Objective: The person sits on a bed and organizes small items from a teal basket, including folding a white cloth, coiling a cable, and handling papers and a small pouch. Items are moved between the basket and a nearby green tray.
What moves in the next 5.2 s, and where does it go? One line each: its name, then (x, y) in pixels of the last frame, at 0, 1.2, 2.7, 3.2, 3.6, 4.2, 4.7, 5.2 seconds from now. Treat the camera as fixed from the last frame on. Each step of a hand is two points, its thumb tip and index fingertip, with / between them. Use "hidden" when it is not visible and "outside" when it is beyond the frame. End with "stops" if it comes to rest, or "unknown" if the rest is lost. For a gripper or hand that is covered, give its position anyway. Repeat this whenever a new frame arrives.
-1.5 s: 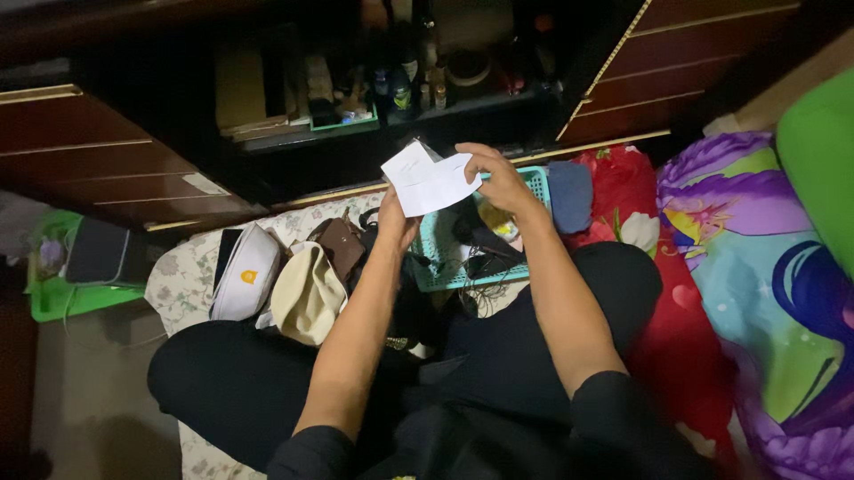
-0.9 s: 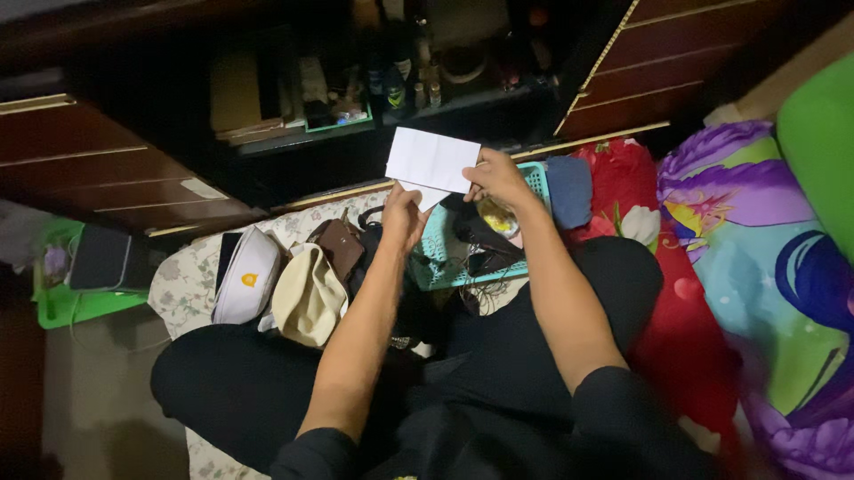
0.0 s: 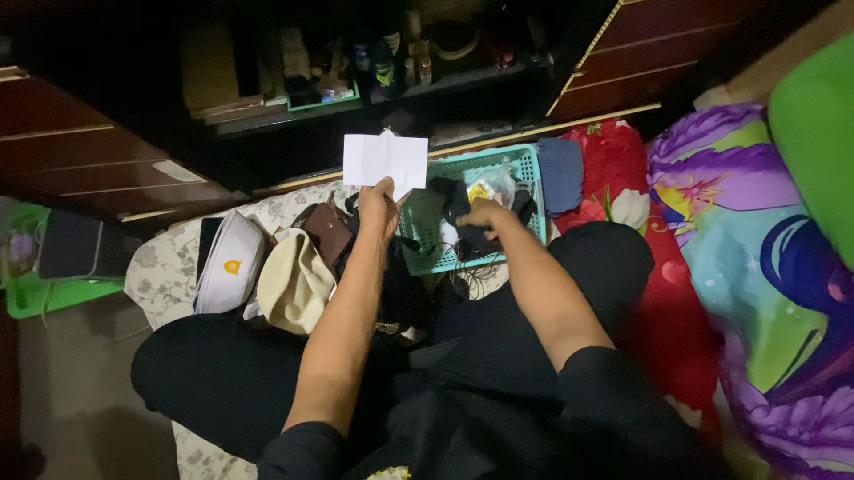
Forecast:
white folded papers: (386, 160) (391, 168) (371, 154) (371, 157) (369, 162) (364, 162) (367, 165) (381, 163)
clear plastic bag with yellow contents: (488, 188) (471, 208) (421, 157) (428, 157) (423, 161) (414, 164) (413, 169) (430, 190)
pink cloth face mask: hidden hidden (491, 222) (491, 222) (491, 222) (487, 220) (461, 158) (425, 143)
left hand: (390, 181)/(386, 167) (393, 188)/(393, 174) (408, 172)/(406, 155) (407, 172)/(405, 155) (403, 177)/(400, 162) (399, 177)/(396, 160) (400, 177)/(398, 160) (415, 179)/(417, 162)
right hand: (461, 223)/(475, 209) (477, 214)/(488, 202) (493, 145)/(499, 136) (492, 200)/(507, 181) (489, 210)/(494, 201) (485, 237)/(496, 223) (469, 160)/(458, 153) (446, 144)/(441, 132)

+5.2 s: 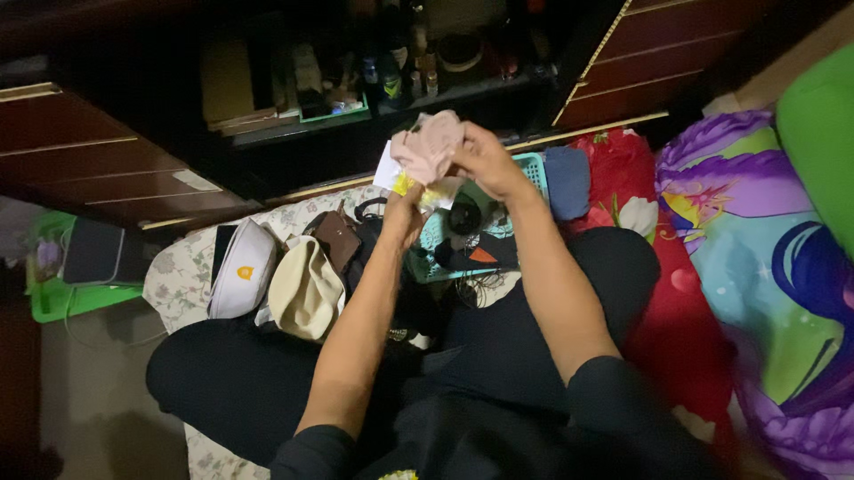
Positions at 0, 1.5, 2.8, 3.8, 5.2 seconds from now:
white folded papers: (386, 169) (358, 171) (364, 178) (359, 175) (372, 182)
clear plastic bag with yellow contents: (430, 191) (416, 160) (421, 163) (418, 164) (434, 174)
pink cloth face mask: (427, 148) (393, 169) (399, 173) (393, 169) (399, 173)
white round device with cable: (457, 249) (457, 249) (457, 249) (449, 165) (443, 115)
black and orange face mask: (483, 255) (490, 249) (547, 203) stops
left hand: (419, 185)/(421, 169) (400, 184)/(385, 161) (405, 185)/(400, 170) (399, 182)/(394, 165) (411, 185)/(393, 166)
right hand: (448, 150)/(443, 139) (481, 242)/(483, 232) (436, 235)/(449, 229) (451, 175)/(454, 176) (488, 127)/(489, 107)

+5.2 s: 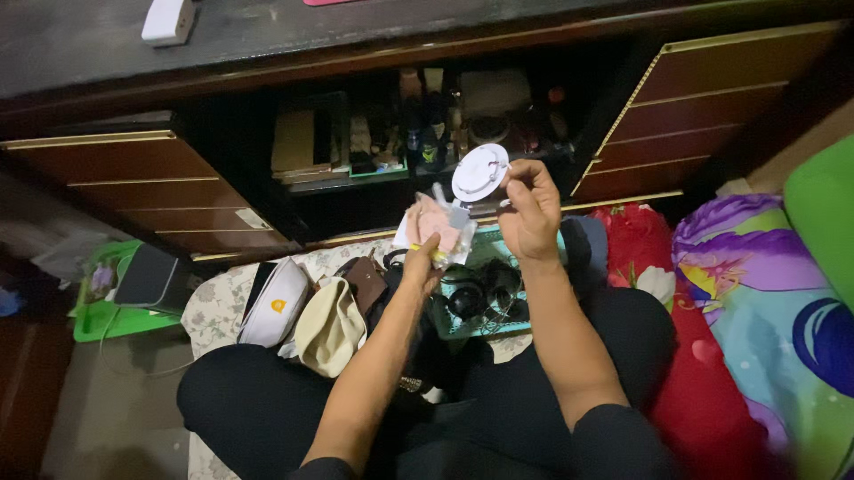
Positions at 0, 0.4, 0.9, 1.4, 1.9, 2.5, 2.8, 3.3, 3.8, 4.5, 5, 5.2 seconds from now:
white folded papers: (403, 232) (411, 233) (402, 223) (392, 213) hidden hidden hidden hidden hidden hidden hidden hidden
clear plastic bag with yellow contents: (459, 229) (471, 242) (464, 235) (450, 242) (454, 227) (455, 256) (451, 266) (449, 264) stops
pink cloth face mask: (431, 224) (432, 215) (412, 207) (409, 205) (399, 207) (412, 232) (407, 245) (403, 245) stops
white round device with cable: (480, 172) (468, 182) (454, 193) (443, 207) (433, 206) (440, 233) (435, 247) (431, 248) stops
black and orange face mask: (576, 247) (576, 247) (576, 247) (576, 247) (576, 247) (576, 247) (576, 247) (576, 247) (576, 247) (576, 247) (576, 247) (551, 216)
black headphones with tangled cable: (474, 295) (474, 295) (474, 295) (474, 295) (474, 295) (474, 295) (474, 295) (476, 289) (484, 239) (487, 260) stops
left hand: (439, 237)/(423, 220) (450, 236)/(451, 219) (438, 232)/(440, 219) (433, 230)/(432, 220) (428, 224)/(430, 220) (436, 248)/(438, 248) (431, 262)/(433, 257) (427, 262)/(431, 263) stops
right hand: (513, 187)/(514, 171) (495, 183)/(496, 172) (487, 189)/(485, 175) (468, 199)/(467, 190) (471, 203)/(465, 194) (480, 259)/(481, 258) (473, 298)/(471, 289) (480, 307)/(479, 304) (483, 267)/(490, 249) (465, 327)/(465, 324) (500, 263)/(504, 267) (536, 266)/(560, 249)

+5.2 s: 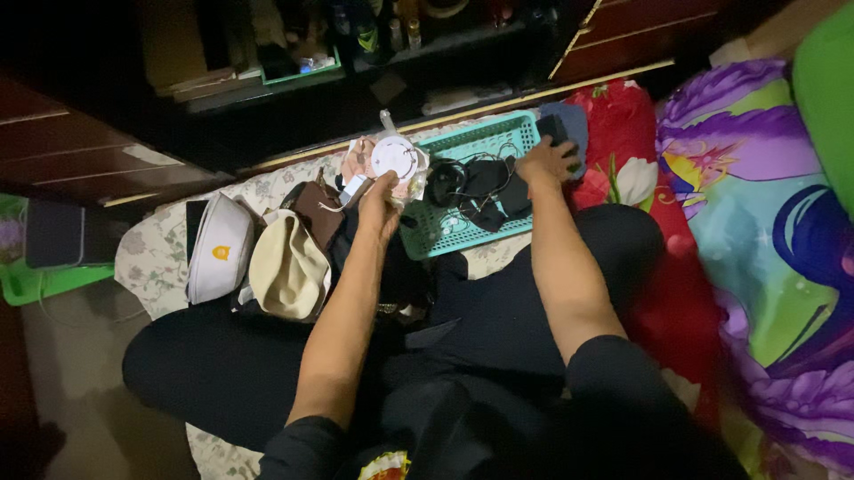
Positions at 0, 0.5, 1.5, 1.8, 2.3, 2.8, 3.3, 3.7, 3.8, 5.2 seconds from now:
white folded papers: hidden hidden (372, 125) (367, 115) (372, 111) (387, 115) (386, 116) (346, 118) (338, 119) hidden
clear plastic bag with yellow contents: (415, 176) (412, 176) hidden hidden hidden (429, 86) (426, 88) (386, 88) (381, 89) outside
pink cloth face mask: (358, 159) (355, 160) (374, 144) (364, 142) (370, 135) (383, 132) (382, 131) (342, 136) (337, 137) outside
white round device with cable: (394, 157) (390, 157) (373, 173) (409, 108) (419, 104) (439, 112) (438, 112) (401, 112) (396, 114) outside
black and orange face mask: (552, 135) (555, 151) (413, 147) (383, 157) (409, 134) (447, 141) (454, 135) (398, 144) (386, 149) outside
left hand: (389, 175)/(394, 172) (387, 175)/(392, 170) (409, 165)/(418, 156) (403, 160)/(415, 149) (410, 155)/(418, 136) (414, 151)/(415, 142) (412, 154)/(414, 139) (379, 159)/(376, 139) (373, 161)/(370, 139) outside
right hand: (522, 163)/(549, 139) (534, 169)/(542, 167) (474, 104)/(467, 104) (433, 127)/(434, 111) (439, 129)/(437, 107) (526, 115)/(525, 107) (506, 159)/(514, 159) (437, 159)/(425, 126) (421, 161)/(416, 127) (63, 192)/(31, 163)

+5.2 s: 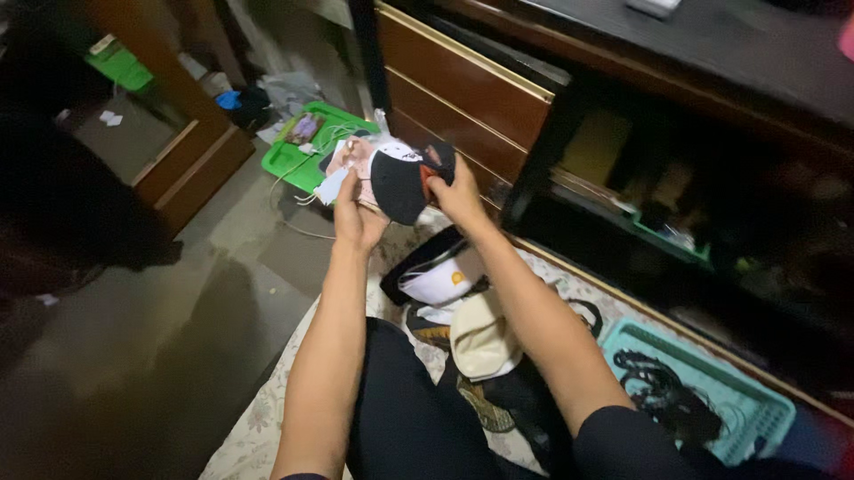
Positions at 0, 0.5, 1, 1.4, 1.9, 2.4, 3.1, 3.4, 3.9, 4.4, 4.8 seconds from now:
white folded papers: hidden (283, 165) (267, 197) (268, 190) (284, 175) (289, 169) (296, 186) (283, 211) (280, 213) (285, 205) (296, 181)
clear plastic bag with yellow contents: (382, 129) (333, 192) (323, 210) (330, 203) (343, 195) (348, 191) (353, 188) (336, 195) (332, 195) (338, 190) (352, 171)
pink cloth face mask: (352, 160) (299, 168) (279, 190) (280, 185) (299, 173) (304, 169) (329, 185) (308, 198) (305, 198) (312, 193) (325, 174)
white round device with cable: (398, 152) (334, 168) (313, 190) (315, 186) (331, 176) (337, 167) (334, 124) (343, 109) (364, 147) (360, 166) hidden
black and orange face mask: (411, 180) (381, 153) (357, 150) (341, 143) hidden hidden hidden hidden hidden (353, 176) hidden
left hand: (352, 171)/(373, 158) (312, 178)/(316, 168) (295, 200)/(293, 193) (297, 195)/(289, 184) (311, 186)/(313, 178) (316, 180)/(317, 175) (332, 195)/(321, 188) (319, 208)/(304, 208) (317, 209)/(300, 208) (322, 204)/(308, 205) (334, 185)/(324, 175)
right hand: (430, 177)/(435, 148) (409, 156)/(411, 131) (372, 159)/(369, 142) (361, 147)/(362, 129) (351, 154)/(351, 149) (355, 164)/(357, 168) (354, 117)/(353, 120) (359, 110)/(359, 113) (369, 147)/(370, 149) (368, 160)/(366, 155) (351, 166)/(359, 153)

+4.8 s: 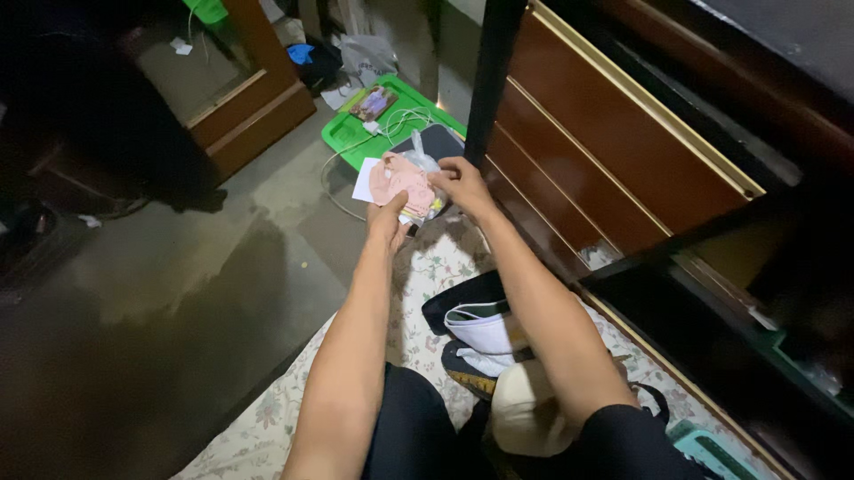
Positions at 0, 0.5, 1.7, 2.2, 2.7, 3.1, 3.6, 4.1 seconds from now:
white folded papers: (364, 180) (377, 169) (342, 192) (365, 180) (352, 199) (359, 195) (387, 184) (426, 170)
clear plastic bag with yellow contents: (427, 180) (426, 200) (389, 190) (415, 183) (438, 173) (428, 137) hidden hidden
pink cloth face mask: (402, 183) (414, 169) (424, 161) (420, 167) (417, 174) (417, 174) hidden hidden
left hand: (405, 193)/(394, 177) (413, 184)/(407, 168) (379, 195)/(366, 186) (389, 183)/(391, 174) (350, 199)/(352, 195) (355, 195)/(358, 188) (384, 186)/(389, 179) (380, 194)/(383, 189)
right hand: (429, 177)/(439, 162) (429, 191)/(442, 167) (442, 154)/(447, 137) (429, 178)/(435, 175) (459, 172)/(467, 166) (442, 161)/(455, 140) (423, 179)/(422, 172) (443, 178)/(447, 175)

